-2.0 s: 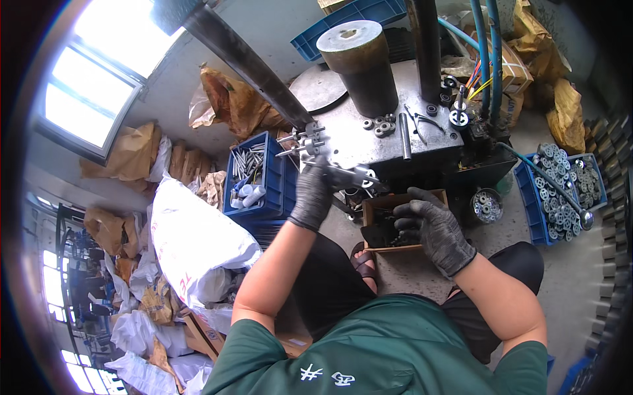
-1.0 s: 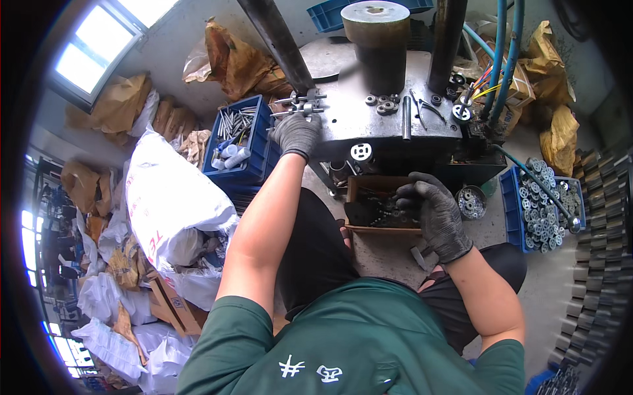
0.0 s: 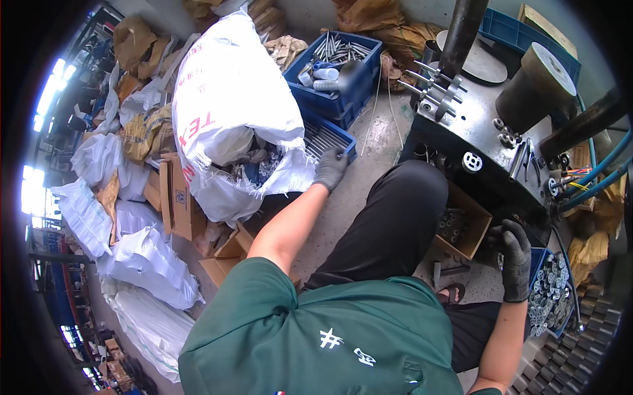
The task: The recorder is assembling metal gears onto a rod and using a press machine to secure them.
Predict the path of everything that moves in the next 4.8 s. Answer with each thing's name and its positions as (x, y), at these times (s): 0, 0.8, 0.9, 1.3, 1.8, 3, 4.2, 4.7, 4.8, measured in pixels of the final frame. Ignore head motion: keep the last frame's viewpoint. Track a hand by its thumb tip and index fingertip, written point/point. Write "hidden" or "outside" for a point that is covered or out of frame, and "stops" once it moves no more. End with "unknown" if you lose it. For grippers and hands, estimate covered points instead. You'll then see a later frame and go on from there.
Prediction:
steel rod: hidden hidden hidden hidden hidden (539, 217) (504, 222) (508, 225) (510, 223)
small ball bearing: hidden hidden hidden hidden hidden (547, 230) (530, 219) (533, 212) (533, 210)
left hand: (344, 155)/(341, 151) (320, 173)/(311, 163) (321, 173)/(311, 163) (311, 174)/(302, 160) (303, 181)/(297, 167) (529, 241)/(533, 231) (490, 242)/(500, 231) stops
right hand: (509, 233)/(503, 222) (491, 270)/(493, 260) (493, 269)/(495, 258) (508, 222)/(514, 210) (510, 149)/(510, 144) (548, 238)/(554, 223) (539, 214)/(530, 210) (533, 218)/(526, 214) (527, 218)/(521, 211)

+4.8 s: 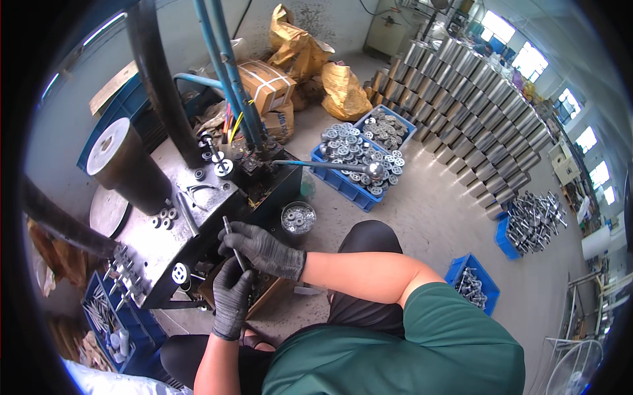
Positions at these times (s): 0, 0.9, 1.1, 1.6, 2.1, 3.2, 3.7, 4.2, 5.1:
steel rod: (235, 249) (193, 227) (197, 223) (226, 240) (222, 231) (222, 224) (211, 238) (96, 187) (97, 126)
round metal gear with holes: (180, 274) (203, 253) (212, 255) (243, 219) (139, 153) (107, 141) stops
small ball bearing: (215, 233) (197, 232) (200, 227) (227, 241) (223, 232) (223, 225) (211, 239) (161, 198) (90, 113)
steel sleeve tube: (188, 214) (188, 214) (188, 214) (188, 214) (188, 214) (188, 214) (174, 209) (54, 187) (72, 84)
press lever with ball knob: (324, 165) (324, 165) (324, 165) (324, 165) (324, 165) (324, 165) (307, 163) (289, 122) (285, 122)
left hand: (250, 272)/(246, 256) (216, 256)/(208, 239) (219, 248)/(216, 237) (243, 247)/(250, 244) (238, 239)/(242, 237) (236, 237)/(223, 221) (227, 251)/(206, 229) (102, 178)/(88, 176) (94, 111)/(87, 107)
right hand: (224, 240)/(220, 241) (202, 256)/(200, 251) (213, 256)/(212, 251) (242, 207)/(239, 208) (144, 156)/(142, 138) (181, 188)/(177, 178) (339, 174)/(335, 161) (253, 53)/(280, 30) (267, 56)/(269, 50)

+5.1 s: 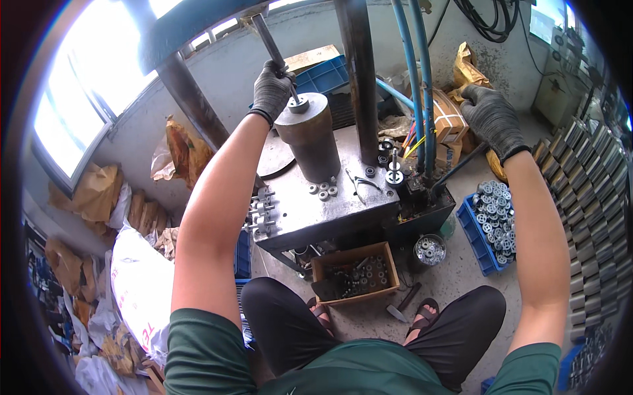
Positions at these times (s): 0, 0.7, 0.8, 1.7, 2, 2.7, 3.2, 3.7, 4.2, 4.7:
steel sleeve tube: (268, 40) (278, 42) (279, 41) (287, 38) (286, 40) (290, 47) (291, 54) stops
press lever with ball knob: (462, 164) (461, 204) (459, 205) (459, 225) (458, 226) (458, 227) (464, 179) (453, 217) (457, 220) (462, 224)
left hand: (291, 74)/(284, 67) (299, 81)/(294, 74) (300, 83)/(299, 78) (306, 83)/(304, 82) (303, 82)/(302, 82) (303, 83)/(304, 82) (304, 81)/(306, 82) (300, 82)/(300, 82) (303, 83)/(302, 83) (297, 73)/(299, 78)
right hand: (464, 102)/(466, 95) (488, 223)/(482, 209) (485, 234)/(478, 220) (477, 271)/(480, 272) (474, 272)/(482, 272) (475, 270)/(482, 271) (490, 119)/(489, 93) (483, 254)/(481, 237) (483, 263)/(481, 254) (483, 272)/(482, 266)

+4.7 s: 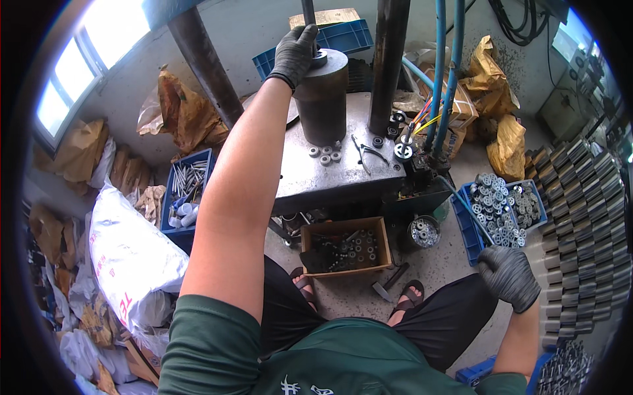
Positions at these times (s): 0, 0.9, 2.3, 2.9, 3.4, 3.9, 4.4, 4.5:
steel rod: (315, 46) (313, 47) (314, 45) (340, 133) (359, 204) (361, 216) (367, 218) (366, 218)
round metal gear with holes: (318, 59) (318, 59) (318, 59) (333, 64) (363, 221) (366, 230) (384, 230) (383, 232)
steel sleeve tube: (309, 12) (307, 13) (306, 11) (314, 31) (354, 162) (348, 167) stops
press lever with ball knob: (469, 211) (468, 209) (479, 158) (472, 154) (466, 189) (486, 201) stops
left hand: (316, 27)/(316, 32) (313, 29)/(316, 36) (316, 32)/(318, 34) (334, 59)/(335, 47) (354, 183)/(364, 197) (357, 195)/(367, 206) (380, 230)/(381, 209) (379, 231)/(379, 209)
right hand: (485, 264)/(484, 258) (488, 256)/(485, 249) (508, 96)/(505, 89) (498, 89)/(500, 89) (489, 194)/(491, 182) (404, 233)/(399, 228) (400, 240)/(385, 220) (399, 241)/(386, 217)

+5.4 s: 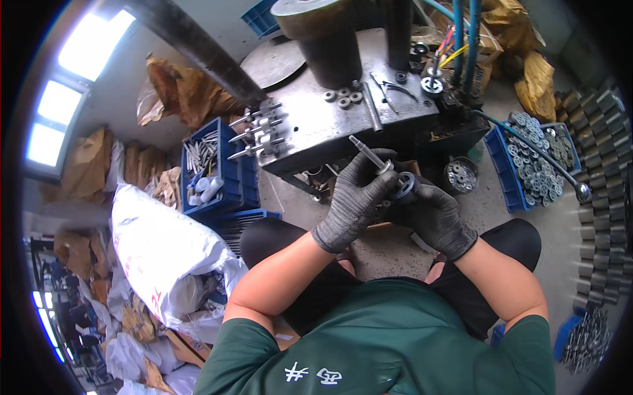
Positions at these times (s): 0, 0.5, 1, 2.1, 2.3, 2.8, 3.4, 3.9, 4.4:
steel rod: (377, 162) (280, 173) (260, 167) stops
round metal gear with holes: (405, 187) (295, 172) (273, 162) stops
small ball bearing: (386, 169) (271, 175) (252, 168) stops
steel rod: hidden hidden hidden hidden hidden hidden hidden (263, 260) (229, 215)
left hand: (396, 172)/(395, 158) (260, 162)/(273, 166) (242, 160)/(251, 160) (263, 245)/(262, 245) (268, 248)/(265, 247) (267, 246)/(267, 238) (254, 246)/(249, 244) (264, 262)/(257, 260) (241, 224)/(243, 216)
right hand: (428, 181)/(397, 177) (395, 210)/(388, 186) (400, 201)/(391, 191) (470, 210)/(465, 200) (477, 201)/(471, 191) (480, 193)/(475, 183) (475, 196)/(473, 187) (467, 197)/(464, 186) (465, 205)/(459, 193)

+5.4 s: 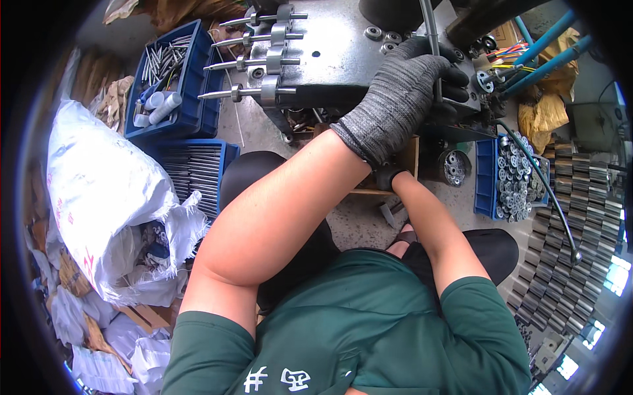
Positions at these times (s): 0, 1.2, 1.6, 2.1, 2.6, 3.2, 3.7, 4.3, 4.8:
steel rod: (432, 44) (440, 51) (481, 140) (468, 159) (460, 158) (458, 157) (458, 142) (471, 141) (517, 193)
small ball bearing: hidden hidden (486, 125) (493, 132) (482, 137) (478, 136) (459, 144) (472, 143) (518, 200)
left hand: (446, 63)/(452, 59) (461, 89)/(462, 73) (483, 177)/(477, 158) (454, 199)/(449, 180) (451, 193)/(448, 177) (449, 189)/(445, 173) (450, 179)/(449, 167) (452, 172)/(447, 162) (412, 181)/(413, 169)
right hand: (367, 175)/(359, 162) (396, 177)/(392, 170) (491, 137)/(488, 119) (498, 143)/(496, 123) (495, 137)/(478, 127) (491, 134)/(471, 124) (470, 142)/(453, 128) (484, 142)/(468, 124) (507, 202)/(508, 191)

